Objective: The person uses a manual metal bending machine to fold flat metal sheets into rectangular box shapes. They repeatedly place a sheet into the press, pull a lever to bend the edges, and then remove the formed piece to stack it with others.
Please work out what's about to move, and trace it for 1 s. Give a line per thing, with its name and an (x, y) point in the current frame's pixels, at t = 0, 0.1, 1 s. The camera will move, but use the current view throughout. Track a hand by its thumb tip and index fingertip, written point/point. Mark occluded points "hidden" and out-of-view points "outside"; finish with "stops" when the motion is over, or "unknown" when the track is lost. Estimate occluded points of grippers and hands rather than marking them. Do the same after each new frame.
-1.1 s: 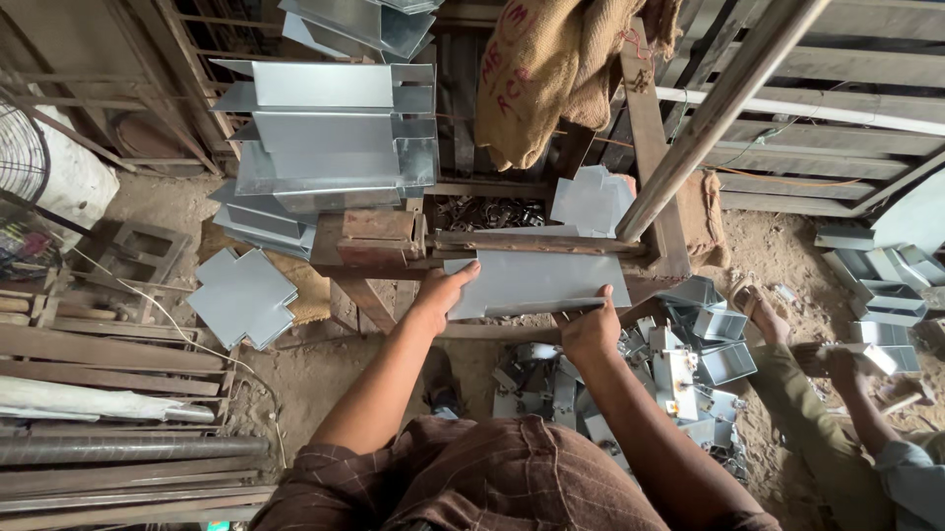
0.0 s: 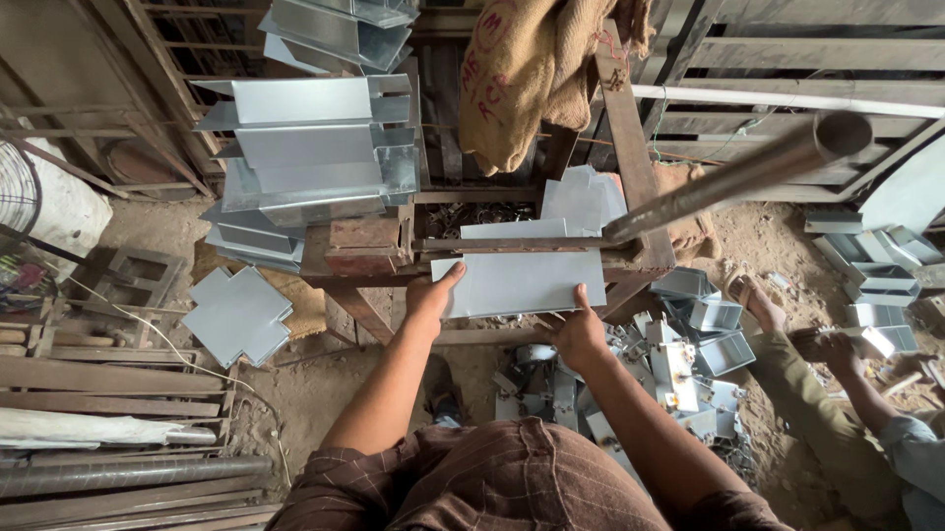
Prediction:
right hand: (582, 287)/(557, 292) (585, 287)/(557, 293) (589, 283)/(584, 287)

